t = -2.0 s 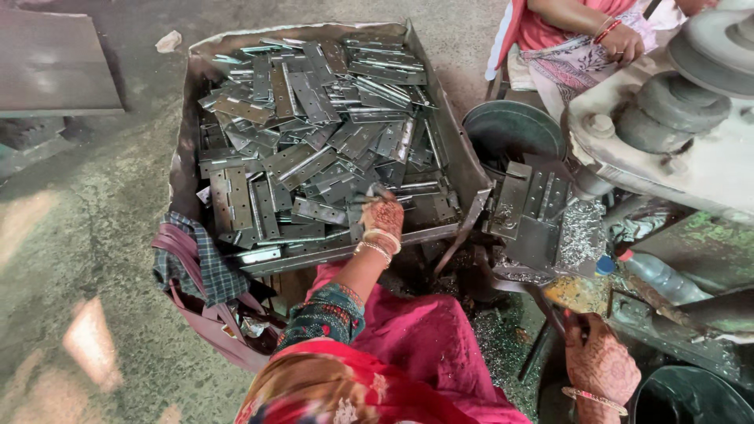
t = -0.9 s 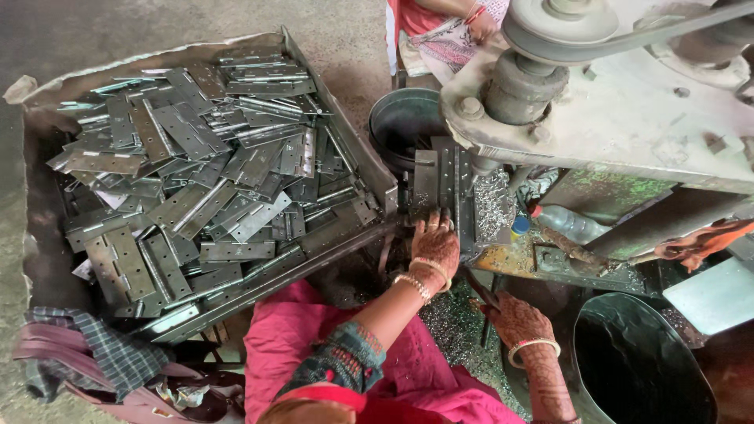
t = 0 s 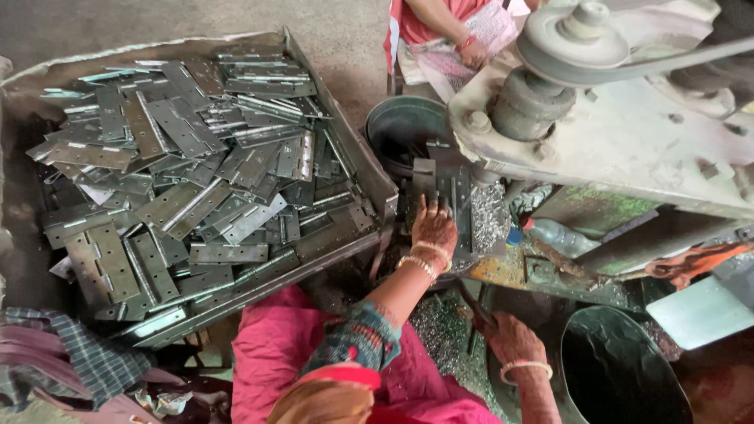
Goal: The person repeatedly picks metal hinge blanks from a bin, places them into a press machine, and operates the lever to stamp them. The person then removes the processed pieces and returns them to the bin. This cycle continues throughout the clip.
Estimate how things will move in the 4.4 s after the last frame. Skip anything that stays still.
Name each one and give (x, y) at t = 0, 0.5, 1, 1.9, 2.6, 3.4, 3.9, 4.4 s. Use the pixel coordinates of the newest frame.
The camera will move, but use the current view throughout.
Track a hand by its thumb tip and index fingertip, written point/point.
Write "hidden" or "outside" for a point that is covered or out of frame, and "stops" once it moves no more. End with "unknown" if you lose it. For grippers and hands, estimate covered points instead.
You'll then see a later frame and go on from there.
metal press lever: (475, 305) (469, 319) (469, 326) (478, 299) (468, 320) (469, 323) (473, 327) (482, 280)
steel hinge: (445, 194) (444, 186) (449, 185) (461, 221) (445, 221) (453, 195) (449, 185) hidden
left hand: (448, 233)/(445, 218) (444, 221)/(442, 208) (447, 211)/(446, 197) (468, 236)/(464, 228) (445, 254)/(446, 238) (453, 226)/(452, 214) (452, 206)/(448, 187) (317, 175)/(307, 154)
right hand: (476, 337)/(481, 328) (471, 334)/(490, 341) (465, 335)/(477, 345) (480, 313)/(497, 312) (466, 339)/(483, 346) (471, 335)/(484, 338) (472, 344)/(487, 343) (498, 305)/(514, 295)

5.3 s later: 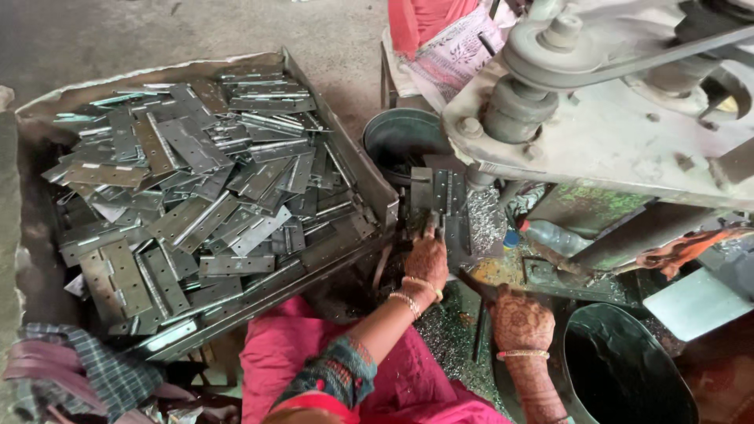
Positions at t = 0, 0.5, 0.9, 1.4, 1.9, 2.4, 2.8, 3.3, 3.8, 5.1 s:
metal press lever: (475, 285) (474, 301) (478, 300) (479, 310) (473, 332) (474, 290) (483, 292) (473, 297) (476, 295) (487, 312)
steel hinge: (432, 227) (441, 222) (443, 214) (443, 203) (443, 194) (455, 243) (456, 227) (444, 226) (442, 213) hidden
left hand: (437, 252)/(439, 232) (449, 258)/(445, 242) (448, 249)/(445, 238) (449, 241)/(446, 224) (445, 222)/(442, 213) (447, 266)/(443, 245) (470, 238)/(467, 225) (449, 253)/(445, 243) (448, 251)/(446, 245) (424, 242)/(425, 228)
right hand: (491, 304)/(506, 299) (489, 330)/(504, 333) (496, 332)/(508, 335) (494, 340)/(505, 344) (487, 349)/(501, 346) (498, 301)/(503, 293) (500, 300)/(505, 289) (496, 317)/(502, 329) (495, 320)/(504, 323) (498, 339)/(507, 322)

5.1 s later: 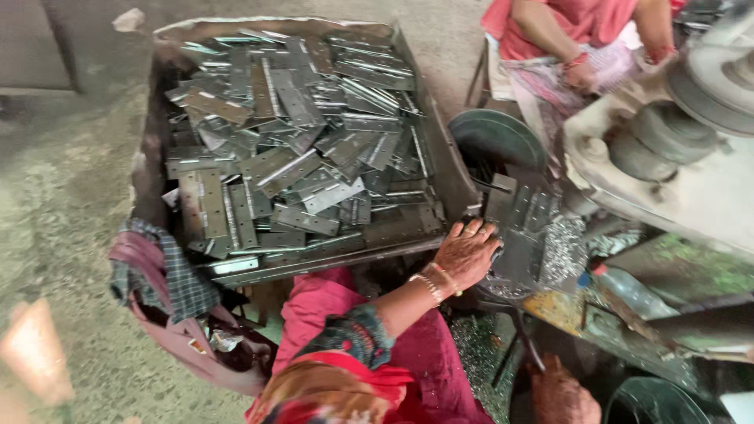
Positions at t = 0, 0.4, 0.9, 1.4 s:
metal press lever: (527, 342) (531, 323) (526, 314) (520, 309)
steel hinge: (345, 150) (336, 142) (376, 191) (373, 190)
left hand: (487, 252)/(491, 238) (353, 156)/(343, 132) (391, 206)/(391, 197) (384, 224)/(387, 201)
right hand: (531, 373)/(546, 360) (540, 347)/(558, 328) (530, 333)/(550, 331) (521, 324)/(540, 323)

